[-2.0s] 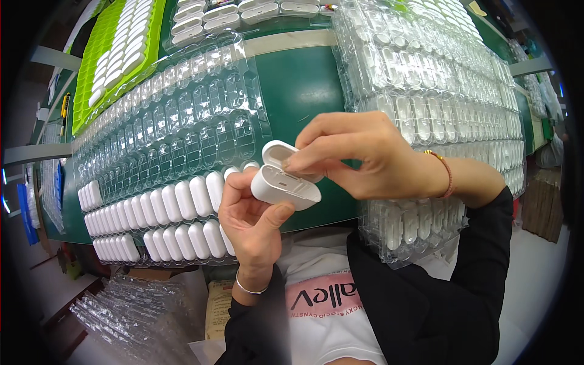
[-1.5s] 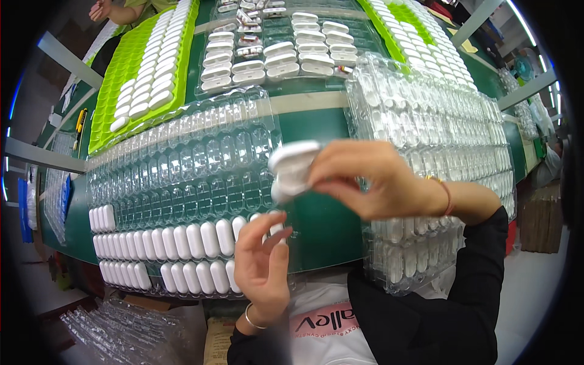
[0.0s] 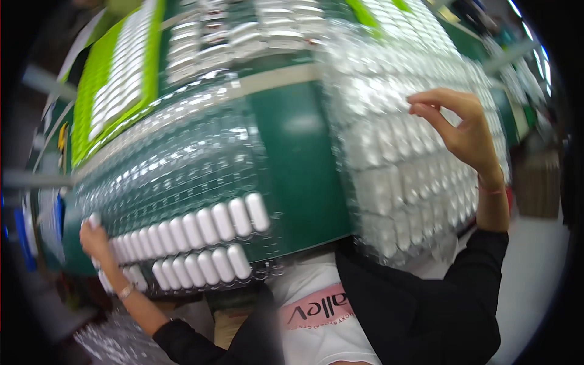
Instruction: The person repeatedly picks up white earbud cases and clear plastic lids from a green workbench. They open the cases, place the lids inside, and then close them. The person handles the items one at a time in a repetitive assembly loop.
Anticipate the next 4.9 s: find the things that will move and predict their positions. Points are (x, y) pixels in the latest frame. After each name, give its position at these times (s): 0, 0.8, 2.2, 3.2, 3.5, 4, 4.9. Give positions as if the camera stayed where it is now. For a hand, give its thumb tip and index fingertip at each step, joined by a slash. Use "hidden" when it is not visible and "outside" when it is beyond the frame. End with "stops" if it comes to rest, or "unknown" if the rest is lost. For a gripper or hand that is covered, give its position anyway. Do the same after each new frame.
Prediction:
white earbud case body: (94, 221) (231, 247) (294, 201) (294, 197) (298, 198) (294, 210) (244, 207)
white earbud case lid: hidden (459, 210) (306, 178) (302, 175) (302, 173) (297, 184) (244, 179)
left hand: (92, 226)/(86, 222) (220, 248)/(187, 234) (288, 214)/(271, 183) (294, 210)/(273, 182) (302, 211)/(277, 188) (295, 226)/(273, 196) (262, 218)/(233, 193)
right hand: (419, 108)/(414, 102) (450, 209)/(456, 208) (314, 184)/(308, 174) (315, 188)/(309, 182) (319, 189)/(312, 186) (317, 193)/(313, 191) (286, 213)/(274, 201)

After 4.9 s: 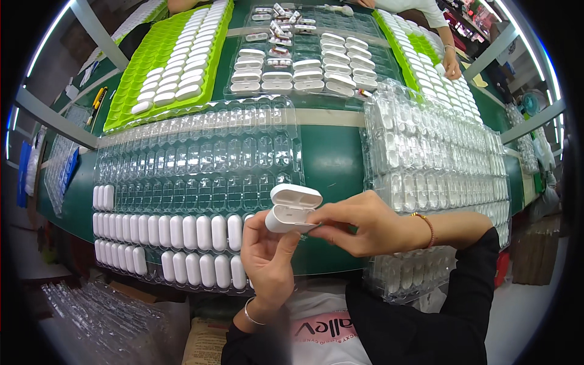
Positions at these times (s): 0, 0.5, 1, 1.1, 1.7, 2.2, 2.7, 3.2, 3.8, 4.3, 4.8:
white earbud case body: (291, 220) (241, 31) (218, 49) (218, 49) hidden hidden hidden hidden hidden hidden hidden
white earbud case lid: (297, 196) (243, 22) (219, 41) (219, 41) hidden hidden hidden hidden hidden hidden hidden
white earbud case body: (109, 197) (109, 197) (109, 197) (109, 197) (142, 223) (302, 272) (311, 244) (298, 225) (298, 224) (298, 224) (291, 222)
white earbud case lid: hidden hidden hidden hidden hidden (459, 257) (410, 200) (319, 197) stops
left hand: (297, 235)/(275, 207) (266, 262)/(244, 234) (208, 239)/(197, 225) (151, 215)/(147, 209) (145, 225)/(130, 219) (307, 272)/(295, 259) (313, 252)/(299, 226) (301, 235)/(285, 209) (303, 233)/(285, 209) (299, 232)/(283, 209) (287, 230)/(277, 206)
right hand: (320, 234)/(313, 222) (273, 37)/(271, 37) (272, 43)/(271, 42) (291, 49)/(289, 47) (470, 213)/(470, 213) (457, 258)/(460, 258) (418, 198)/(408, 197) (328, 205)/(317, 193) (326, 216)/(315, 197) stops

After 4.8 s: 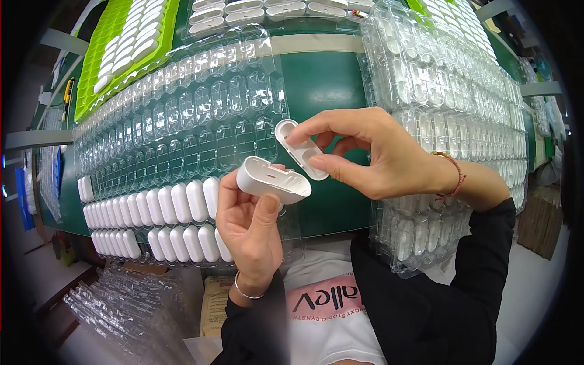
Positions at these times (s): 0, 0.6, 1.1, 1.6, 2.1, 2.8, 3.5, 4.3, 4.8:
white earbud case body: (274, 181) (292, 184) (296, 186) (289, 195) (291, 195) (278, 188) (300, 189) (320, 197) (271, 227)
white earbud case lid: (301, 149) (297, 148) (296, 146) (300, 148) (301, 148) (299, 146) (294, 150) (301, 162) (271, 173)
left hand: (267, 196)/(254, 161) (279, 196)/(265, 157) (279, 198)/(263, 157) (273, 207)/(252, 167) (279, 205)/(257, 165) (262, 202)/(247, 161) (282, 196)/(264, 166) (299, 207)/(269, 179) (274, 221)/(250, 191)
right hand: (317, 167)/(299, 142) (316, 165)/(304, 153) (319, 165)/(308, 155) (318, 174)/(302, 154) (318, 169)/(304, 156) (316, 170)/(302, 151) (318, 172)/(308, 162) (325, 180)/(309, 177) (314, 201)/(299, 187)

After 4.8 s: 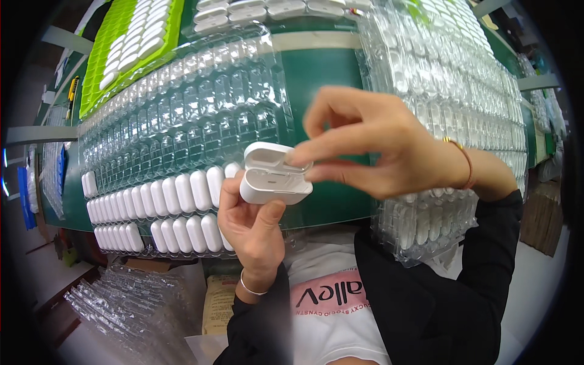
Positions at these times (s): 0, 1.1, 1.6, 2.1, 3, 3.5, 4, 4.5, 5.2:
white earbud case body: (276, 186) outside outside outside hidden hidden hidden hidden hidden
white earbud case lid: (275, 157) outside outside outside hidden hidden hidden hidden hidden
white earbud case body: (91, 183) (91, 183) (91, 183) (91, 183) (148, 219) (331, 217) (302, 188) (307, 178) (315, 176)
white earbud case lid: hidden hidden hidden hidden hidden (484, 207) (412, 119) (349, 131) (345, 142)
left hand: (278, 204)/(254, 177) (221, 221)/(215, 223) (222, 212)/(223, 226) (210, 219)/(214, 233) (150, 217)/(123, 200) (354, 228)/(340, 200) (318, 204)/(291, 162) (308, 192)/(291, 152) (320, 188)/(297, 152)
right hand: (317, 183)/(302, 168) outside outside outside (504, 148)/(502, 152) (481, 208)/(484, 208) (422, 122)/(408, 118) (355, 139)/(349, 129) (354, 154)/(341, 134)

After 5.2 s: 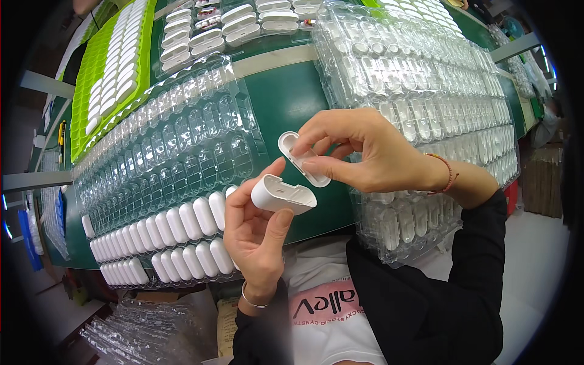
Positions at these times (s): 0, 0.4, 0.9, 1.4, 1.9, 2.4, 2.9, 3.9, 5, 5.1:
white earbud case body: (284, 195) (280, 193) (282, 193) (273, 196) (290, 193) (292, 192) (299, 198) (297, 210) outside (343, 4)
white earbud case lid: (304, 159) (300, 158) (300, 161) (298, 162) (301, 166) (298, 166) (294, 170) (294, 180) outside outside
left hand: (286, 207)/(260, 177) (285, 206)/(258, 178) (288, 207)/(261, 179) (275, 209)/(253, 178) (286, 206)/(269, 175) (293, 204)/(271, 178) (307, 213)/(281, 187) (303, 222)/(278, 200) (238, 238)/(226, 233) (237, 235)/(226, 230)
right hand: (314, 169)/(298, 152) (313, 179)/(293, 154) (315, 179)/(296, 157) (314, 178)/(292, 160) (313, 173)/(296, 163) (315, 175)/(299, 166) (323, 175)/(313, 178) (312, 198)/(305, 188) outside (356, 3)/(355, 4)

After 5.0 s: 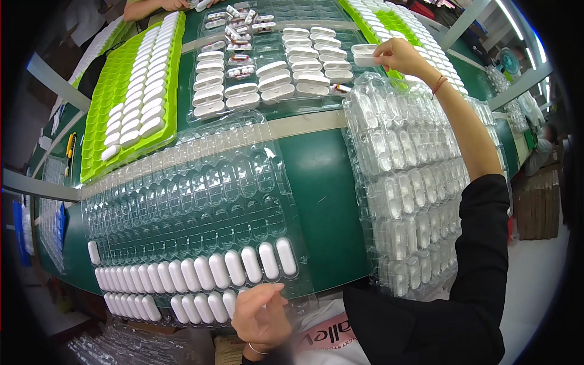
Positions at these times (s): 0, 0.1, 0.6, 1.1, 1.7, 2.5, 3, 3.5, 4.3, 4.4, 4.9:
white earbud case body: (366, 59) (365, 65) (364, 73) (367, 74) hidden hidden hidden hidden hidden hidden hidden
white earbud case lid: (365, 50) (364, 55) (364, 65) (366, 66) hidden hidden hidden hidden hidden hidden hidden
white earbud case body: (94, 253) (94, 253) (94, 253) (94, 253) (94, 253) (93, 239) (210, 305) (322, 285) (315, 265) stops
white earbud case lid: hidden hidden hidden hidden hidden hidden hidden (460, 214) (337, 235) stops
left hand: (273, 290)/(267, 287) (272, 287)/(265, 285) (277, 284)/(272, 280) (268, 290)/(262, 286) (267, 306)/(260, 306) (92, 246)/(90, 246) (219, 309)/(181, 304) (328, 293)/(311, 268) (323, 277)/(297, 249) stops
right hand: (377, 60)/(375, 61) (377, 66)/(376, 66) (376, 79)/(374, 76) (376, 57)/(381, 64) (346, 85)/(348, 80) (449, 136)/(449, 141) (481, 216)/(480, 223) (458, 221)/(459, 216) (347, 253)/(337, 236) stops

